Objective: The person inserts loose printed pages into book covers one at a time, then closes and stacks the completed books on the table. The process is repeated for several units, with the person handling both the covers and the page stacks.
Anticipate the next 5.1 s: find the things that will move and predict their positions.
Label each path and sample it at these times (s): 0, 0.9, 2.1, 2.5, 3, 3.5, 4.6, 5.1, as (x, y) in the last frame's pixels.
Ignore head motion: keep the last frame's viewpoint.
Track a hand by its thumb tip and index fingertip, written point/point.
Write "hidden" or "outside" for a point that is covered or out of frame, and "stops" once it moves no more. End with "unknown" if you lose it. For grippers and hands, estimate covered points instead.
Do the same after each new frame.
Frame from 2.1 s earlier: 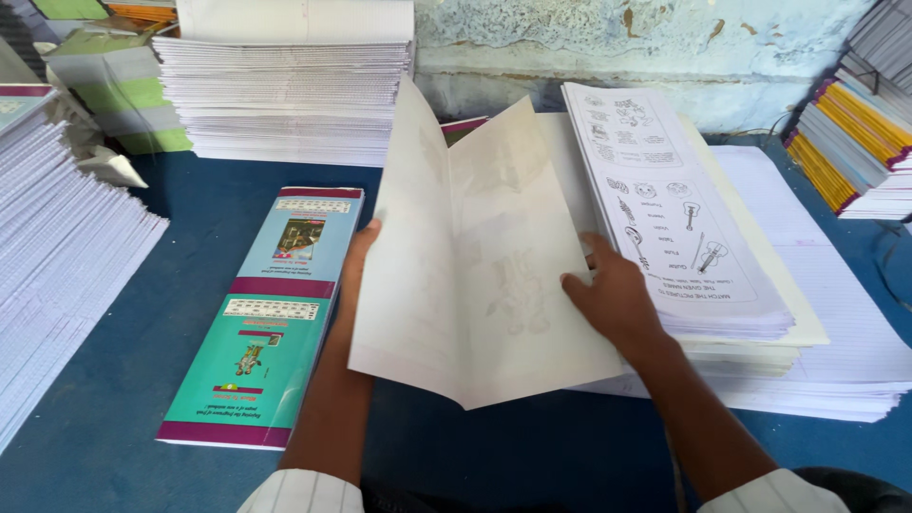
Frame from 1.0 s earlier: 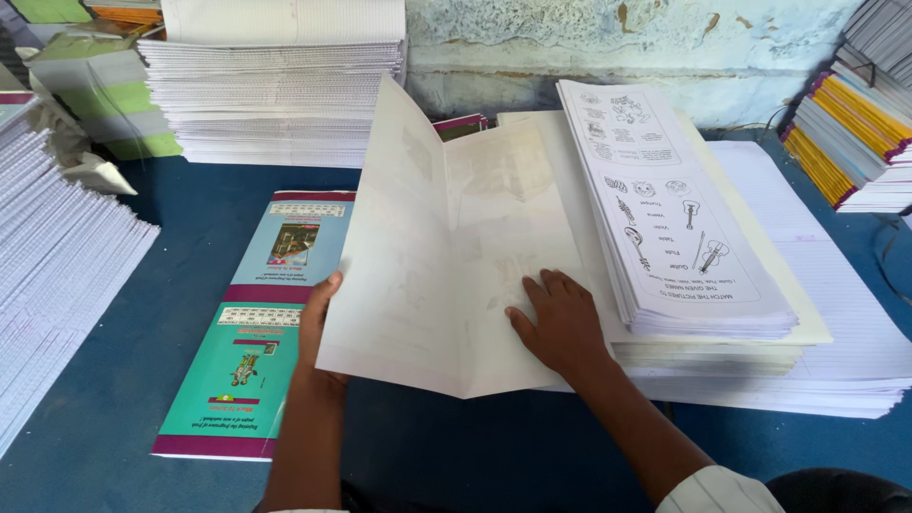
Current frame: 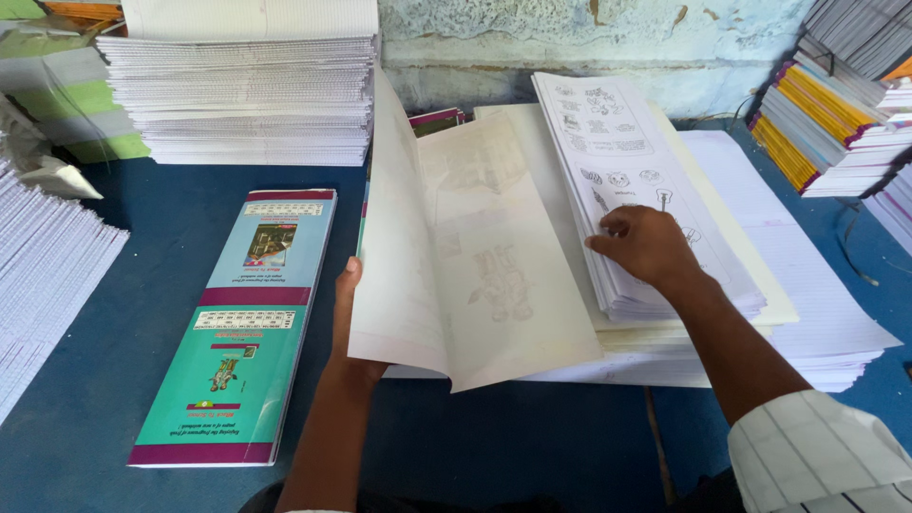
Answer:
teal and blue book cover: (449, 254) (452, 250) (449, 250) (447, 251) (438, 251) (416, 253) (404, 253) (404, 254)
bunch of printed pages: (640, 195) (623, 199) (608, 205) (607, 200) (591, 193) (519, 220) (490, 235) (489, 236)
left hand: (351, 262)/(397, 255) (377, 257)/(411, 254) (370, 258)/(409, 252) (370, 259)/(406, 252) (351, 259)/(397, 249) stops
right hand: (589, 245)/(606, 227) (606, 235)/(649, 242) (623, 240)/(653, 239) (631, 229)/(644, 231) (632, 207)/(634, 196) (554, 222)/(550, 203) (521, 243)/(518, 226) (521, 246)/(520, 230)

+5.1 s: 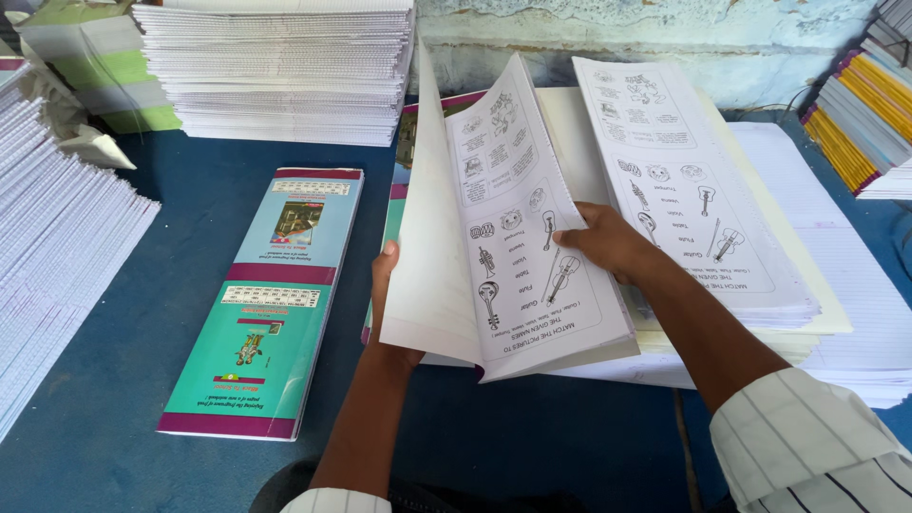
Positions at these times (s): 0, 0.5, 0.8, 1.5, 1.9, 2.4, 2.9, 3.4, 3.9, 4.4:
teal and blue book cover: (437, 239) (515, 226) (522, 228) (523, 231) (518, 229) (517, 221) (535, 247) (547, 271) (555, 286) (556, 285)
bunch of printed pages: (524, 225) (569, 226) hidden hidden hidden hidden hidden hidden hidden hidden
left hand: (391, 243)/(439, 236) (426, 250)/(474, 247) (507, 310)/(500, 281) (504, 323)/(499, 289) (479, 294)/(459, 268) (455, 232)/(455, 231) (483, 265)/(482, 244) (490, 301)/(489, 280) (497, 308)/(496, 279) (506, 309)/(503, 293)
right hand: (556, 237)/(555, 221) (558, 241)/(555, 226) (566, 211)/(554, 234) (558, 239)/(573, 227) (560, 243)/(557, 222) (583, 289)/(577, 265) (590, 291)/(591, 261) (600, 312)/(599, 277) (604, 320)/(607, 282) (606, 313)/(611, 274)

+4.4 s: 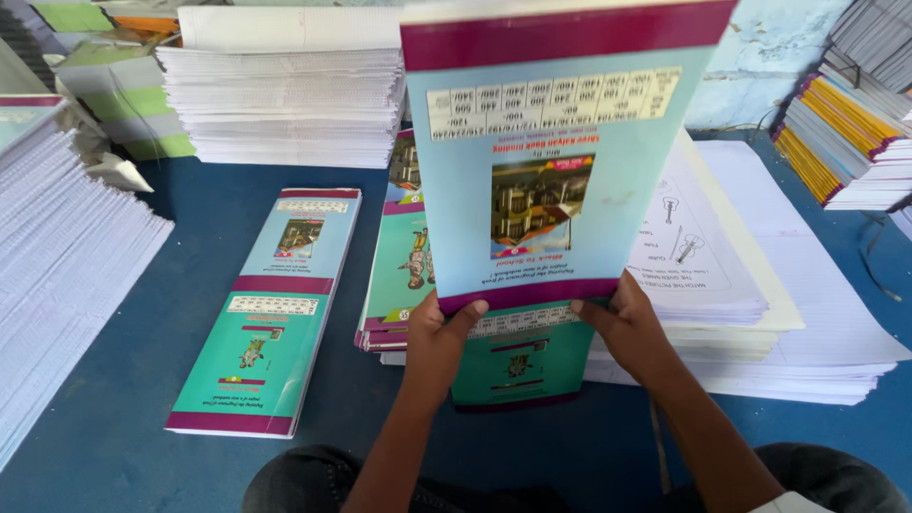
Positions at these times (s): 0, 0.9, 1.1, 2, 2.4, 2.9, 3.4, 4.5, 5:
teal and blue book cover: (530, 282) (521, 278) (506, 251) (361, 194) (294, 230) (263, 278) (274, 296) (277, 298) (267, 291)
left hand: (484, 302)/(483, 289) (467, 334)/(464, 309) (453, 308)/(441, 279) (308, 238)/(302, 214) (245, 266)/(239, 245) (224, 306)/(220, 286) (236, 316)/(230, 302) (237, 322)/(227, 317) (270, 294)/(253, 270)
right hand: (577, 307)/(581, 273) (581, 327)/(569, 299) (571, 315)/(561, 286) (408, 259)/(401, 242) (335, 280)/(332, 263) (299, 306)/(302, 295) (310, 317)/(320, 313) (298, 334)/(331, 306) (308, 287)/(323, 256)

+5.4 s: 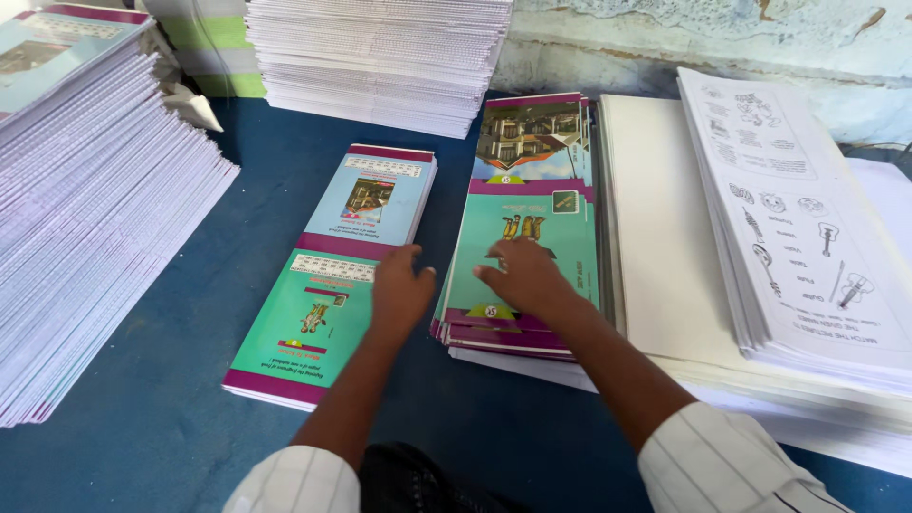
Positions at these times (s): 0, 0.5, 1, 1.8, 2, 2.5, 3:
teal and blue book cover: (527, 207) (519, 210) (525, 210) (530, 209) (532, 207) (543, 201) (550, 205)
left hand: (429, 271)/(414, 248) (441, 298)/(438, 294) (449, 290)/(454, 282) (466, 281)/(464, 266) (480, 284)/(470, 256) (504, 283)/(485, 249) (555, 308)/(561, 302)
right hand: (473, 273)/(489, 259) (504, 316)/(517, 290) (499, 325)/(523, 298) (500, 326)/(520, 283) (506, 311)/(524, 268) (557, 288)/(557, 278) (626, 279)/(617, 287)

